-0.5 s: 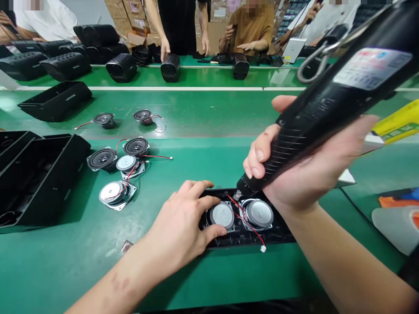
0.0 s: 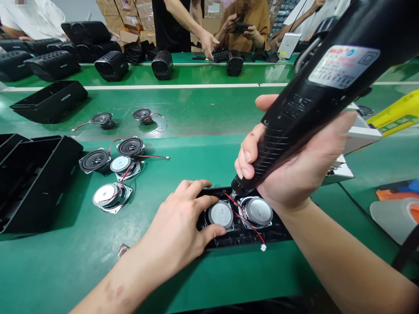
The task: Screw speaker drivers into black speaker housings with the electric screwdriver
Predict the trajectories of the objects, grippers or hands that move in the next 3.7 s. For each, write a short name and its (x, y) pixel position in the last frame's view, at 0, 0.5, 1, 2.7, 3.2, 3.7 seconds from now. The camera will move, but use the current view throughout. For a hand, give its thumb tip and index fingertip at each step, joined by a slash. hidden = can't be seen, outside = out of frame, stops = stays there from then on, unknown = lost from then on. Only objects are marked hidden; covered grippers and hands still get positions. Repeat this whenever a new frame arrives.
black electric screwdriver: (308, 106) (307, 104) (289, 114) hidden hidden (212, 121)
left hand: (219, 225)/(219, 203) (219, 226)/(219, 205) (217, 225)/(219, 206) (195, 239)/(208, 216) (200, 259)/(212, 222) (200, 259)/(211, 223)
right hand: (340, 75)/(258, 105) (344, 76)/(253, 104) (335, 130)/(236, 138) unknown

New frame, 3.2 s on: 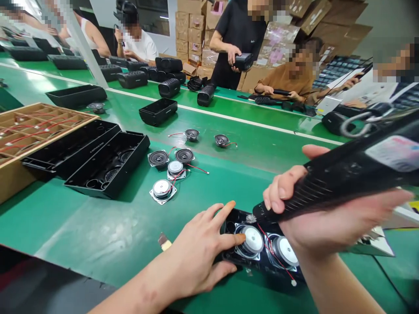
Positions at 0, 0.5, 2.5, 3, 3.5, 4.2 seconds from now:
black electric screwdriver: hidden (300, 173) outside outside outside outside
left hand: (231, 270)/(247, 241) (232, 269)/(246, 242) (294, 274)/(290, 269) (280, 259)/(296, 262) (288, 290)/(292, 262) (288, 284)/(291, 261)

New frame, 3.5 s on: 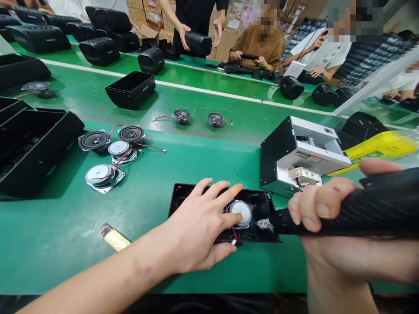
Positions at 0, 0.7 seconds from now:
black electric screwdriver: (373, 208) (347, 202)

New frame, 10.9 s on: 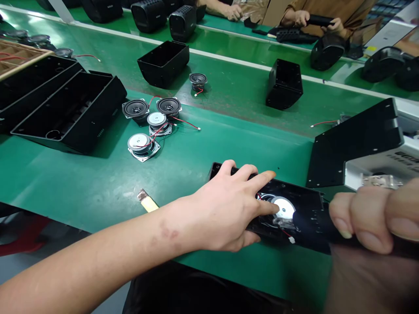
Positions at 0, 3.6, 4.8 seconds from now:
left hand: (256, 237)/(273, 210) (223, 224)/(250, 205) (229, 232)/(250, 210)

